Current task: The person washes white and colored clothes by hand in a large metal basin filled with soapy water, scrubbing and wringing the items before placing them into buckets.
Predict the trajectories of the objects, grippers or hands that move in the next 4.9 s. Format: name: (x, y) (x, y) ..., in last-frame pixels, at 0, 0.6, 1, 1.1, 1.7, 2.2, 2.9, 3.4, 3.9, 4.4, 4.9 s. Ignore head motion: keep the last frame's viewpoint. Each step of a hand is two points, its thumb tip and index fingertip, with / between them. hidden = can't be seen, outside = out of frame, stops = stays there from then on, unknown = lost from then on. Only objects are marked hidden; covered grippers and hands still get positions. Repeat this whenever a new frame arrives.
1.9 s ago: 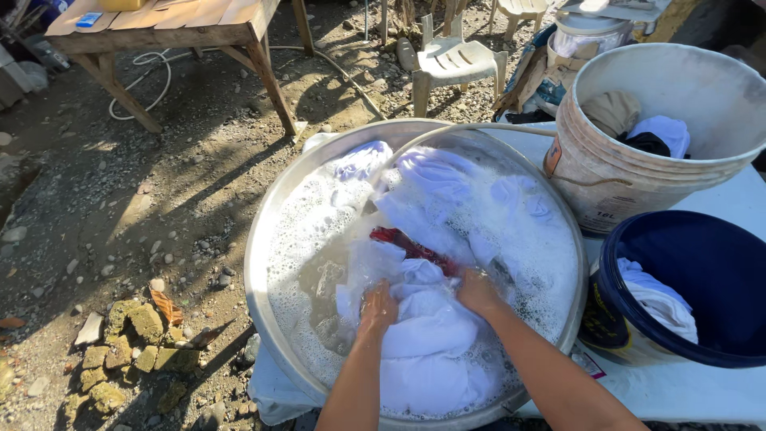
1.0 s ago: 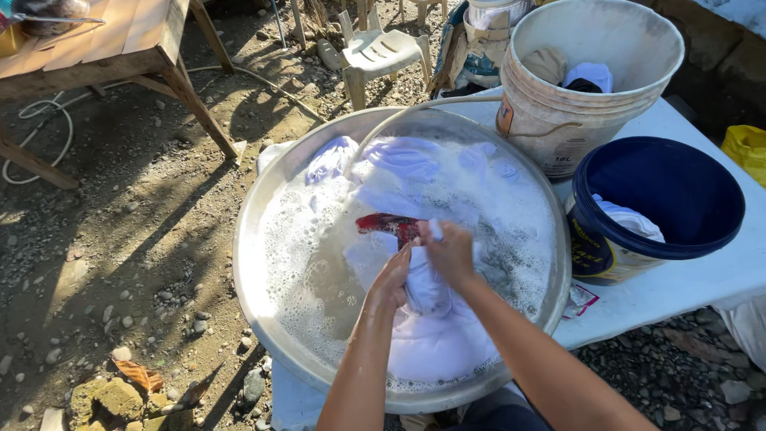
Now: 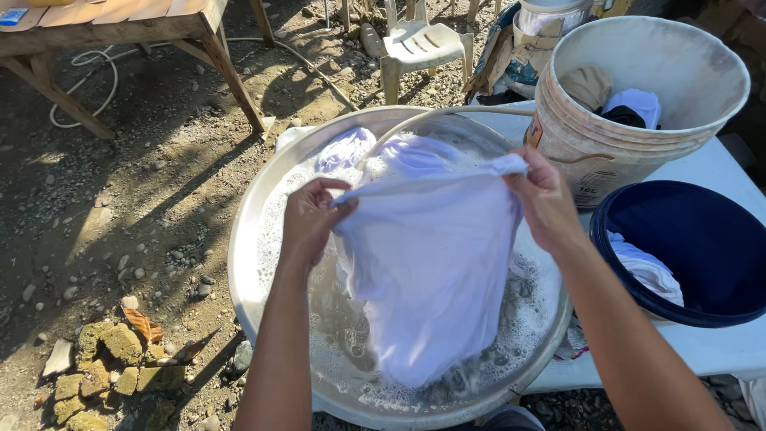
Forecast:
plain white shirt: (431, 263) (421, 241) (421, 270) (421, 272) (424, 272) (413, 270) (409, 268) (409, 270) (416, 277) (417, 282) (412, 191)
left hand: (357, 205)/(351, 189) (354, 227)/(348, 214) (393, 303)/(387, 308) (386, 309)/(387, 308) (396, 290)/(411, 279) (394, 292)/(401, 285) (406, 295)/(411, 276) (393, 270)/(401, 255) (387, 302)/(387, 256) (379, 287)/(380, 265) (318, 121)/(337, 122)
right hand: (502, 169)/(497, 168) (510, 160)/(491, 160) (441, 303)/(460, 296) (443, 310)/(451, 292) (412, 294)/(418, 288) (418, 296)/(428, 288) (430, 282)/(423, 271) (436, 287)/(428, 274) (465, 301)/(452, 258) (465, 281)/(458, 266) (576, 69)/(508, 60)

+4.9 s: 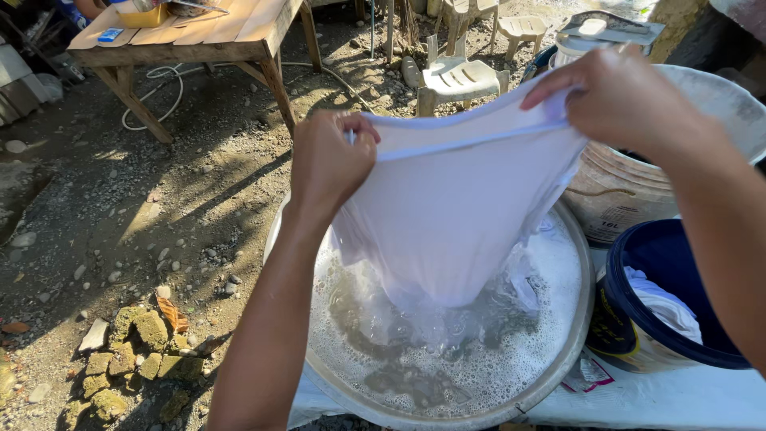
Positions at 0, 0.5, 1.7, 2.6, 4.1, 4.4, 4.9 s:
plain white shirt: (437, 210) (446, 184) (439, 312) (438, 327) (553, 354) (556, 355) (546, 359)
left hand: (361, 140)/(377, 143) (355, 66)/(365, 81) (408, 312)/(408, 305) (406, 340)/(405, 337) outside (678, 402)/(707, 393) outside/(659, 408)

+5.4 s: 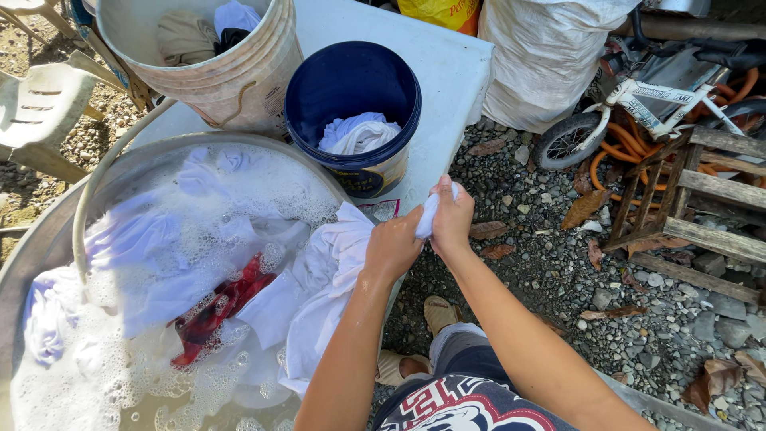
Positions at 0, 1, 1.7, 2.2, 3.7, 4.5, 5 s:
plain white shirt: (341, 266) (340, 278) (273, 325) (324, 314) (305, 319) (294, 321) (263, 319)
left hand: (420, 236)/(420, 214) (361, 220)/(339, 220) (200, 345)/(204, 338) (285, 327)/(262, 298) (257, 278)/(260, 269) (229, 297)/(239, 275) (195, 325)/(186, 321)
right hand: (446, 177)/(434, 191) (370, 208)/(359, 196) (330, 220)/(306, 202) (340, 291)/(310, 250) (255, 275)/(267, 270) (217, 338)/(229, 317) (282, 315)/(263, 286)

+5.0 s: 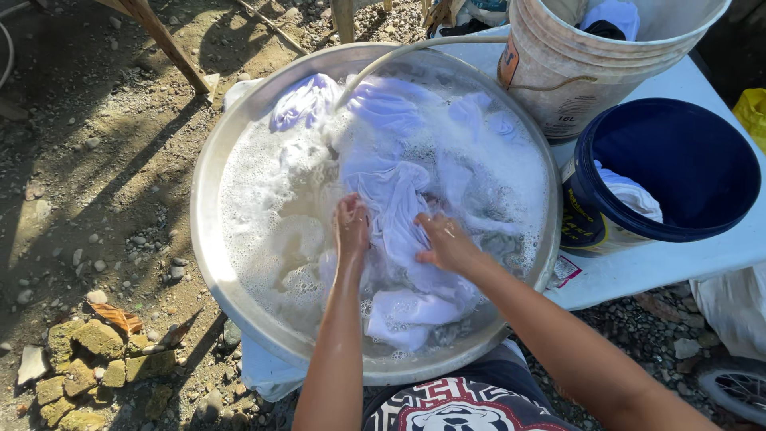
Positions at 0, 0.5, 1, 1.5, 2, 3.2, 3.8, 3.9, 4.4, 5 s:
plain white shirt: (401, 239) (408, 160) (397, 214) (418, 211) (411, 232) (426, 209) (418, 230) (413, 234) (412, 226) (425, 248)
left hand: (361, 200)/(352, 192) (348, 203)/(370, 184) (379, 185)/(395, 169) (371, 208)/(365, 194) (378, 221)/(381, 220) (353, 185)/(364, 192) (345, 182)/(314, 175) (373, 202)/(337, 179) (383, 208)/(377, 192) (405, 210)/(417, 203)
right hand: (416, 250)/(422, 218) (427, 111)/(436, 96) (369, 214)/(379, 184) (469, 188)/(481, 172) (395, 228)/(396, 200) (521, 150)/(511, 159) (491, 174)/(509, 156) (451, 196)/(470, 170) (384, 226)/(399, 231) (415, 202)/(421, 205)

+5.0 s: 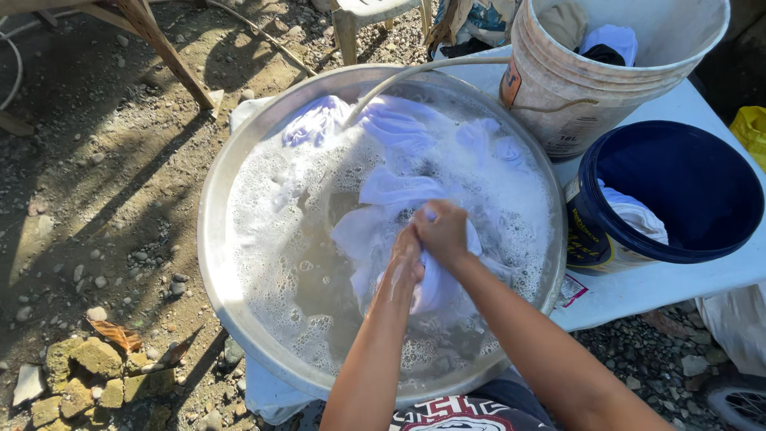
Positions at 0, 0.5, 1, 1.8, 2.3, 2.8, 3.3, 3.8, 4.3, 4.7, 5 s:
plain white shirt: (427, 261) (417, 264) (416, 146) (420, 172) (412, 182) (402, 224) (440, 240) (413, 257) (473, 223) (698, 180) (657, 187)
left hand: (407, 222)/(419, 215) (394, 252)/(393, 243) (447, 187)/(384, 135) (380, 157)/(399, 136) (354, 199)/(404, 185) (356, 193)/(382, 182) (459, 245)/(462, 216) (460, 283)/(457, 279) (512, 283)/(517, 281) (671, 144)/(674, 131) (601, 112)/(605, 103)
right hand: (418, 216)/(424, 218) (425, 251)/(429, 232) (410, 100)/(412, 74) (421, 239)/(437, 184) (413, 176)/(426, 146) (407, 274)/(405, 230) (435, 185)/(421, 198) (394, 267)/(381, 256) (469, 200)/(471, 202) outside/(743, 159) (732, 151)/(722, 150)

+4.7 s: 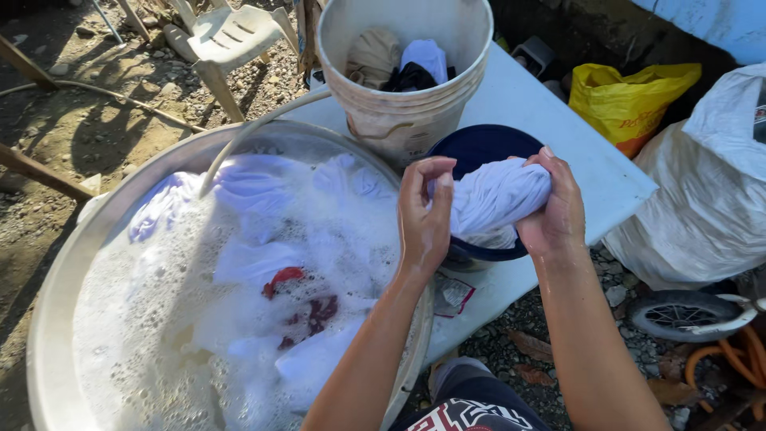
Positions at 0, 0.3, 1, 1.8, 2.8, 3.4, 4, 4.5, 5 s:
plain white shirt: (497, 195) (477, 202) stops
white shirt with red print: (299, 305) (299, 305) (332, 298) (279, 324) (314, 320) (315, 313) (285, 321) (300, 325) (283, 364)
left hand: (449, 177)/(450, 163) (401, 149)/(404, 139) (321, 321)/(321, 318) (263, 286)/(278, 272) (304, 310)/(293, 278) (286, 276)/(302, 271) (276, 322)/(266, 304) (323, 284)/(321, 256) (277, 284)/(299, 264)
right hand: (546, 152)/(530, 164) (528, 154)/(522, 153) (356, 333)/(345, 317) (233, 340)/(233, 315) (329, 303)/(329, 258) (265, 296)/(258, 281) (333, 326)/(327, 291) (352, 288)/(344, 272) (263, 319)/(273, 316)

